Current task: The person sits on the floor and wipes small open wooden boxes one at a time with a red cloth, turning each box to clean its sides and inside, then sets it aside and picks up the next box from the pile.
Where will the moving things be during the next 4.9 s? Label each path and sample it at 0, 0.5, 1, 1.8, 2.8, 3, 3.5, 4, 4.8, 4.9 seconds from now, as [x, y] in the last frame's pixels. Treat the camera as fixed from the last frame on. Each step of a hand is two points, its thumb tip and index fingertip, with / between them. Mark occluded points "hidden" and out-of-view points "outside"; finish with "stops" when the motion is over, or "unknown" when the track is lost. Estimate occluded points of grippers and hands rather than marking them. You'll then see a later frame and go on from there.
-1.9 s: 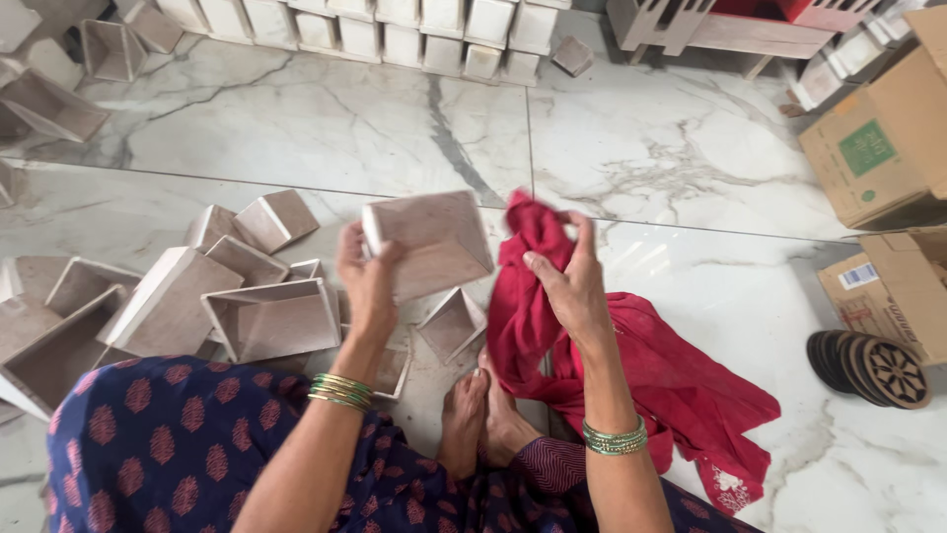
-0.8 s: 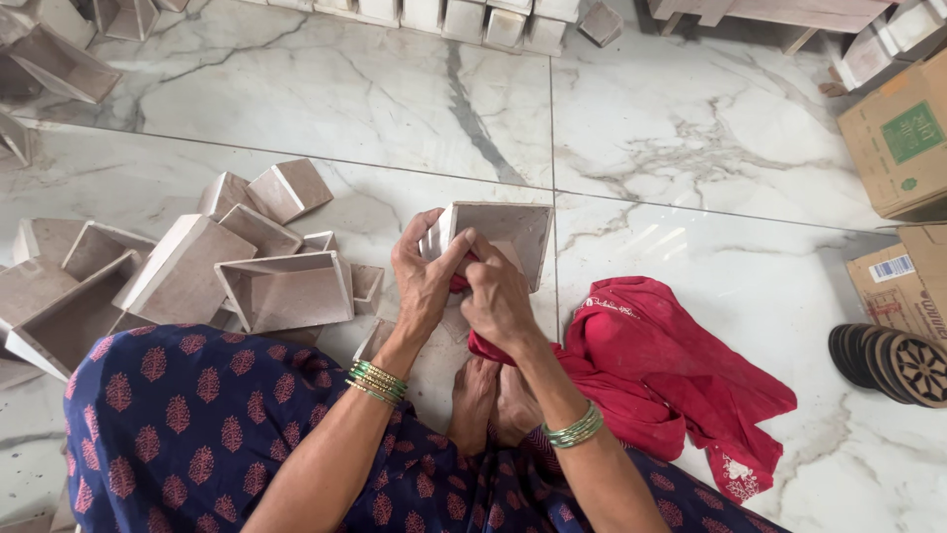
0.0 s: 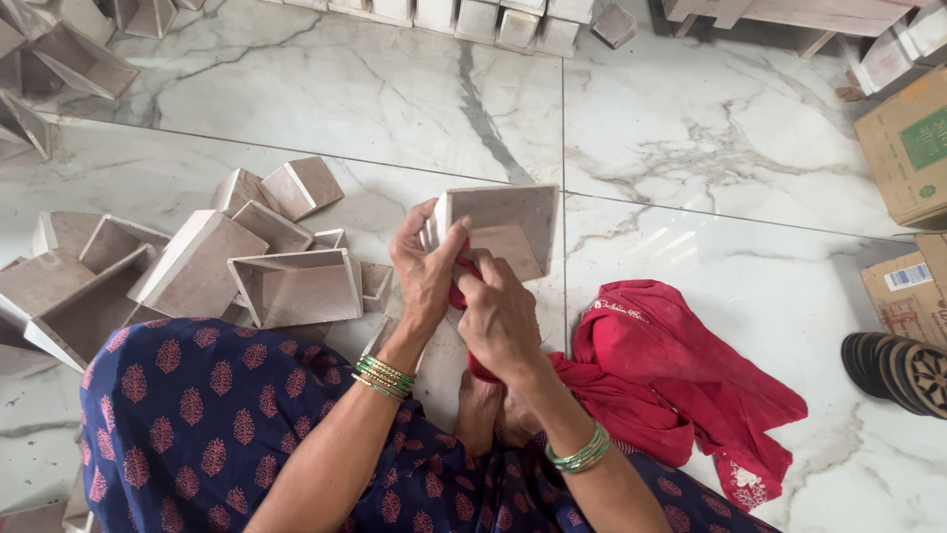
small open wooden box: [500, 231] [478, 210] [441, 219] [490, 226] [466, 211] [458, 207] [501, 194] [509, 218] stops
red cloth: [466, 281] [495, 262] [503, 285] [471, 307] [459, 287] [471, 271] [483, 285] [492, 284] [509, 232] [492, 255]
left hand: [464, 222]/[452, 204] [460, 211]/[425, 165] [447, 200]/[389, 149] [481, 238]/[455, 171] [456, 233]/[424, 163] [446, 222]/[411, 153] [483, 239]/[469, 176] [473, 229]/[474, 201] [479, 229]/[477, 214] [482, 233]/[473, 216]
right hand: [472, 294]/[462, 275] [497, 281]/[495, 254] [498, 286]/[497, 267] [484, 309]/[467, 296] [464, 312]/[449, 289] [486, 294]/[468, 266] [483, 287]/[481, 259] [475, 277]/[487, 257] [521, 246]/[523, 211] [489, 267]/[488, 231]

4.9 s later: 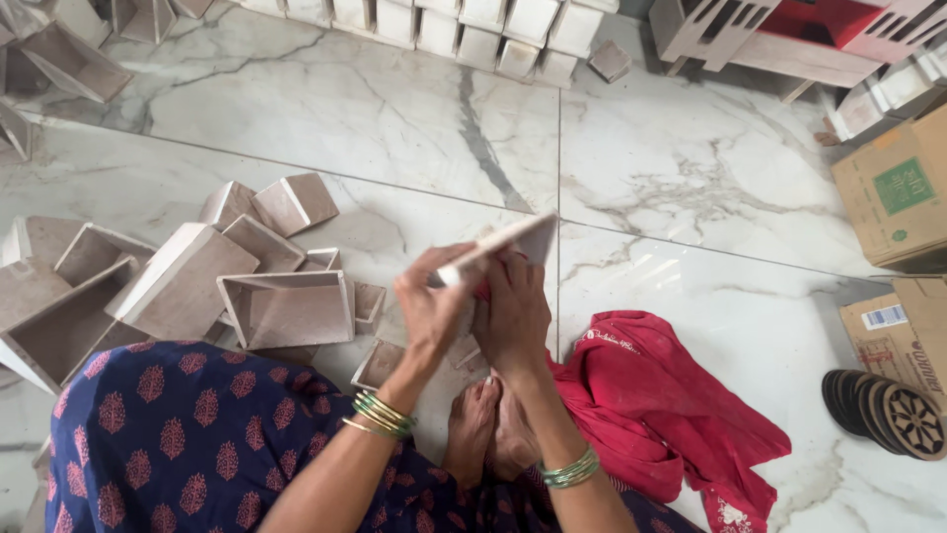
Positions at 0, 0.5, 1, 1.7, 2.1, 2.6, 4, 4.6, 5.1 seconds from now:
small open wooden box: [500, 249] [497, 251] [489, 254] [473, 229] [499, 252] [509, 254] [483, 274] [502, 284] [499, 274]
red cloth: [488, 281] [500, 260] [495, 263] [455, 280] [458, 285] [467, 289] [527, 268] [546, 255] [570, 277]
left hand: [480, 259]/[471, 241] [470, 266]/[468, 246] [460, 261]/[462, 240] [431, 231]/[427, 217] [462, 247]/[460, 245] [472, 249]/[469, 243] [461, 235]/[463, 238] [480, 272]/[484, 248] [463, 260]/[470, 239]
right hand: [485, 293]/[485, 257] [508, 291]/[507, 252] [502, 283]/[492, 256] [459, 307]/[449, 283] [465, 300]/[444, 284] [475, 299]/[458, 273] [544, 284]/[532, 243] [567, 265]/[555, 221] [608, 264]/[605, 224]

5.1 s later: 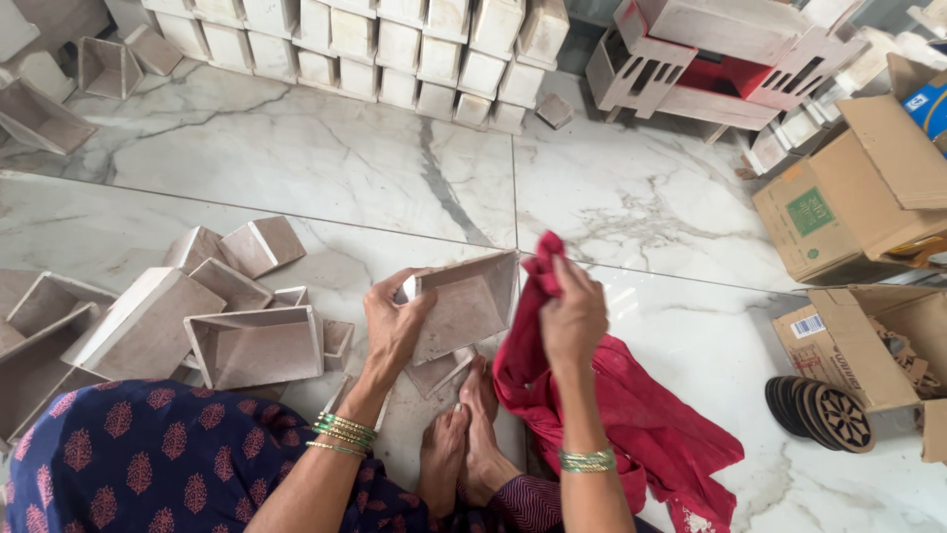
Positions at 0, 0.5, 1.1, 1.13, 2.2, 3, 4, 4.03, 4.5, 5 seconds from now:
small open wooden box: [463, 303] [424, 271] [502, 295] [506, 292] [484, 281] [452, 284] [460, 347] [466, 341] [498, 327] [497, 332]
red cloth: [530, 303] [495, 347] [468, 282] [465, 282] [443, 323] [423, 332] [464, 294] [456, 291] [561, 293] [555, 283]
left hand: [429, 291]/[434, 272] [382, 269]/[389, 267] [460, 282]/[461, 287] [458, 282]/[459, 284] [446, 280]/[445, 276] [398, 254]/[420, 266] [452, 297]/[438, 332] [451, 298]/[438, 331] [439, 289]/[433, 332] [425, 265]/[433, 270]
right hand: [564, 290]/[558, 253] [515, 320]/[504, 294] [462, 303]/[474, 277] [464, 303]/[473, 277] [453, 325]/[438, 306] [441, 365]/[427, 322] [471, 298]/[474, 286] [468, 298]/[472, 285] [574, 271]/[572, 268] [556, 277]/[561, 296]

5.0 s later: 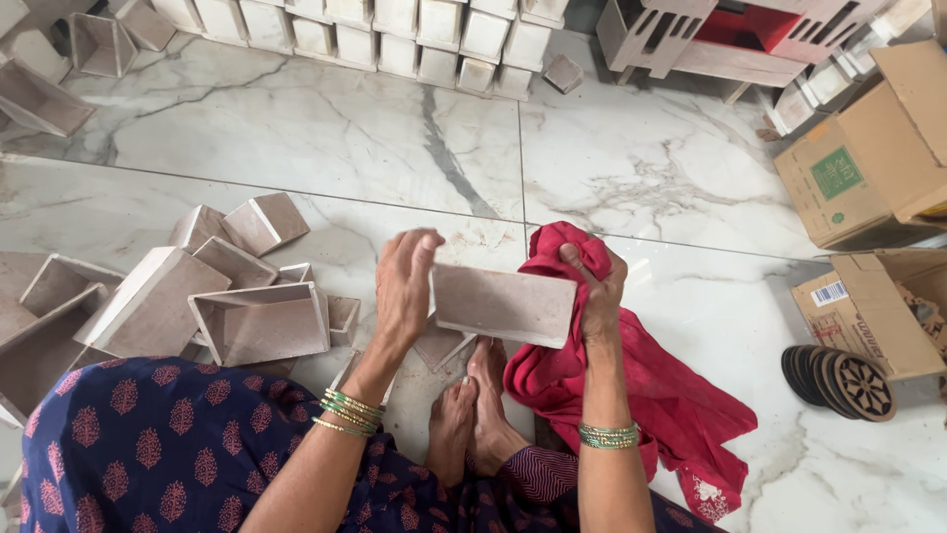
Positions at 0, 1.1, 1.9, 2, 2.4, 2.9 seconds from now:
small open wooden box: [503, 305] [488, 318] [479, 308] [482, 301] [511, 301] [504, 314]
red cloth: [562, 255] [518, 261] [509, 248] [533, 246] [544, 248] [546, 263]
left hand: [427, 239]/[437, 244] [501, 331]/[479, 305] [490, 320]/[468, 292] [478, 313]/[456, 291] [495, 326]/[480, 297] [510, 369]/[485, 295]
right hand: [563, 248]/[569, 267] [515, 240]/[530, 242] [523, 237]/[529, 232] [545, 229]/[551, 226] [563, 248]/[553, 271] [540, 239]/[561, 252]

